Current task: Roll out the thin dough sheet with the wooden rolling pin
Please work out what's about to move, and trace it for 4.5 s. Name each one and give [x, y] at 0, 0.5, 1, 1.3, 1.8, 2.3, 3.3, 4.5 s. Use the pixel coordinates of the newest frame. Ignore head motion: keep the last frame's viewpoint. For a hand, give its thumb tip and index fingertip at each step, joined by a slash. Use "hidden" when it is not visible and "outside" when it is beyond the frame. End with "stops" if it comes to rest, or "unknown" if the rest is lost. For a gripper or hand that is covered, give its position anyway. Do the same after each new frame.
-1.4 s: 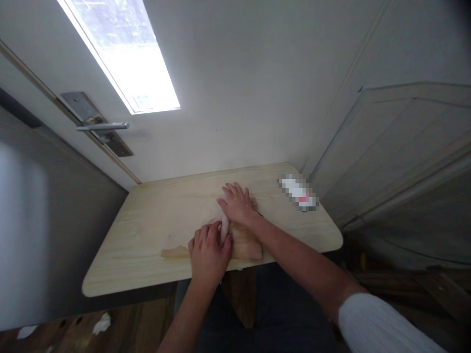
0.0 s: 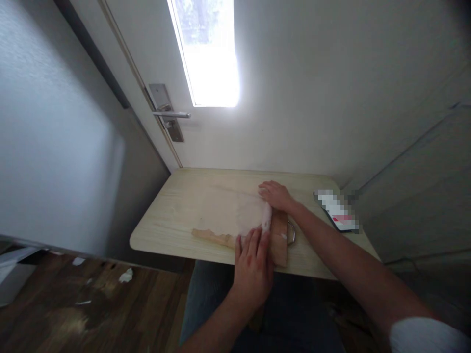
wooden rolling pin: [266, 221] [272, 227] [269, 227] [259, 247] [236, 258] [278, 199] [267, 190] [271, 202]
thin dough sheet: [230, 210] [230, 210] [230, 210] [237, 206] [241, 201] [240, 198] [237, 204] [236, 217]
wooden cutting board with metal handle: [244, 231] [244, 231] [242, 230] [240, 233] [237, 234] [238, 228] [237, 228] [238, 245]
left hand: [264, 256]/[270, 232] [262, 250]/[268, 231] [219, 243]/[207, 231] [212, 230]/[207, 219] [207, 206]/[209, 196] [236, 221]/[237, 216] [221, 223]/[222, 220] [212, 219]/[207, 211]
right hand: [261, 191]/[259, 188] [287, 209]/[275, 205] [292, 234]/[288, 228] [285, 254]/[282, 248] [256, 274]/[259, 272] [283, 215]/[288, 217] [273, 212]/[275, 211] [269, 229]/[270, 228]

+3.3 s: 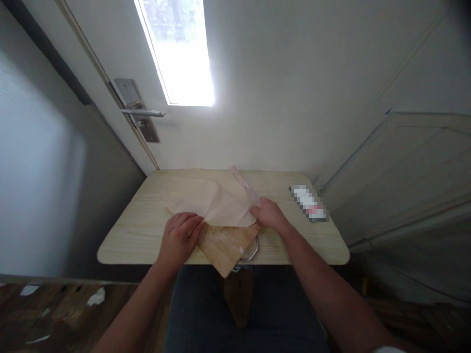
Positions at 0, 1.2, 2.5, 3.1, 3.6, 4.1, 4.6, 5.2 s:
wooden rolling pin: [248, 189] [252, 200] [223, 151] [222, 159] [226, 156] [241, 135] outside [247, 220]
thin dough sheet: [217, 203] [219, 217] [217, 214] [219, 219] [220, 218] [222, 209] [237, 154] [213, 220]
wooden cutting board with metal handle: [219, 228] [221, 245] [219, 241] stops
left hand: [202, 225]/[204, 222] [193, 221]/[188, 214] [206, 167]/[202, 168] [201, 179]/[198, 178] [195, 198]/[191, 196] [196, 184]/[190, 182] [193, 103]/[181, 99] [195, 255]/[194, 255]
right hand: [254, 209]/[256, 208] [251, 227]/[252, 225] [222, 171]/[223, 168] [224, 175]/[229, 178] [229, 183]/[233, 183] [240, 168]/[250, 168] [255, 96]/[273, 90] [247, 243]/[250, 242]

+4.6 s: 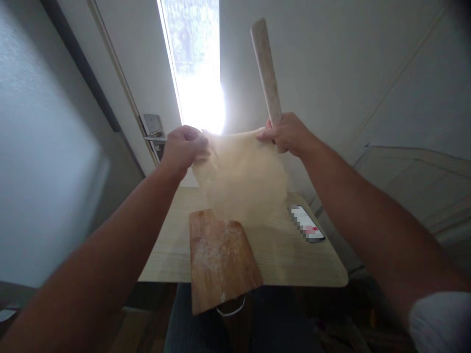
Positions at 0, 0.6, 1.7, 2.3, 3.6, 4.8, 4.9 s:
wooden rolling pin: [269, 80] [249, 238] [347, 219] [334, 122] [242, 184] [240, 209] [244, 209]
thin dough sheet: [241, 178] [220, 237] [235, 246] [250, 191] [213, 256] [226, 245] [230, 243]
wooden cutting board with metal handle: [222, 256] [222, 256] [219, 259] [219, 265] [217, 270] [229, 256] [232, 253]
left hand: [210, 141]/[201, 137] [201, 271]/[199, 272] [211, 289]/[210, 284] [236, 167]/[230, 165] [194, 216]/[188, 215] [203, 257]/[197, 248] [206, 254]/[201, 244]
right hand: [257, 136]/[271, 133] [249, 261]/[251, 260] [287, 255]/[310, 264] [287, 163]/[302, 166] [237, 213]/[240, 214] [243, 218]/[250, 218] [247, 217]/[254, 217]

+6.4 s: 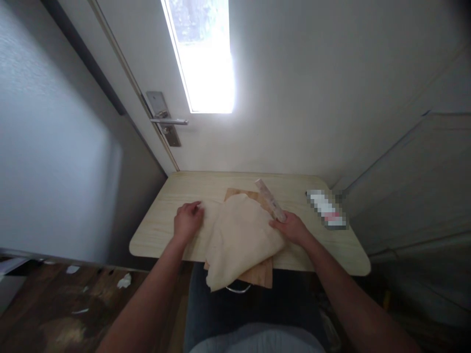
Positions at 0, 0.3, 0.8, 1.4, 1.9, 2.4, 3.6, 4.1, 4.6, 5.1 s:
wooden rolling pin: [272, 202] [270, 205] [267, 200] [269, 200] [268, 201] [266, 200] [261, 197] [241, 218] [246, 217] [246, 207]
left hand: [200, 209]/[200, 204] [204, 205]/[205, 204] [203, 204]/[204, 203] [213, 209]/[211, 205] [210, 210]/[208, 207] [202, 230]/[203, 232] [208, 253]/[205, 255] [232, 223]/[230, 211] [239, 218]/[235, 206] [237, 201]/[234, 192]
right hand: [271, 223]/[272, 221] [270, 222]/[272, 221] [268, 219]/[270, 218] [268, 219]/[272, 219] [268, 219]/[272, 219] [268, 220]/[270, 215] [267, 214]/[268, 210] [254, 226]/[258, 217] [258, 216]/[261, 203] [255, 197]/[259, 188]

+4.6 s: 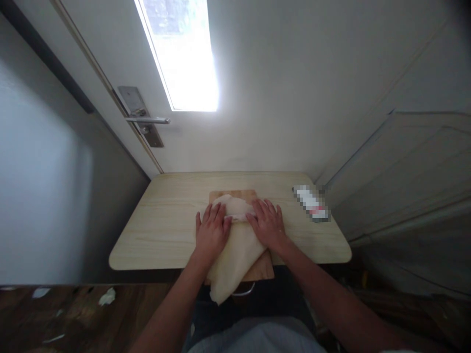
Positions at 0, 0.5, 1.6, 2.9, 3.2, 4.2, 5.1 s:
wooden rolling pin: [237, 218] [236, 207] [239, 213] [243, 213] [242, 212] [232, 197] [237, 202]
left hand: [229, 219]/[225, 207] [227, 201]/[224, 192] [233, 216]/[228, 202] [233, 216]/[226, 203] [232, 213]/[227, 201] [228, 192]/[224, 183] [230, 213]/[225, 198]
right hand: [249, 215]/[251, 202] [245, 197]/[248, 187] [242, 218]/[248, 202] [246, 225]/[250, 208] [245, 227]/[248, 209] [234, 192]/[240, 181] [239, 221]/[241, 204]

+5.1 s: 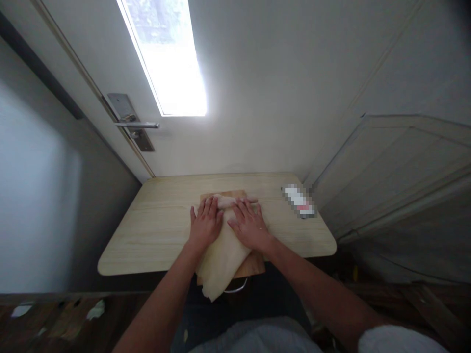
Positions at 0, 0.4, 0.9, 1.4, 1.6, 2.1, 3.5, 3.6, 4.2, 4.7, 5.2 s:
wooden rolling pin: [228, 203] [227, 197] [227, 198] [227, 199] [226, 195] [228, 208] [228, 217] [226, 212] [210, 207] [221, 215] [203, 204]
left hand: [221, 214]/[217, 199] [220, 199]/[217, 189] [220, 200]/[218, 190] [219, 200]/[218, 190] [220, 191]/[218, 184] [218, 217]/[217, 203] [221, 224]/[220, 216] [220, 222]/[218, 214] [205, 207]/[201, 198] [223, 231]/[215, 214] [200, 205]/[198, 199]
right hand: [230, 221]/[232, 205] [226, 207]/[230, 192] [225, 210]/[230, 193] [227, 211]/[231, 194] [225, 202]/[231, 186] [231, 230]/[232, 210] [239, 217]/[239, 211] [237, 216]/[236, 208] [210, 197]/[214, 185] [226, 214]/[229, 197] [201, 193]/[203, 184]

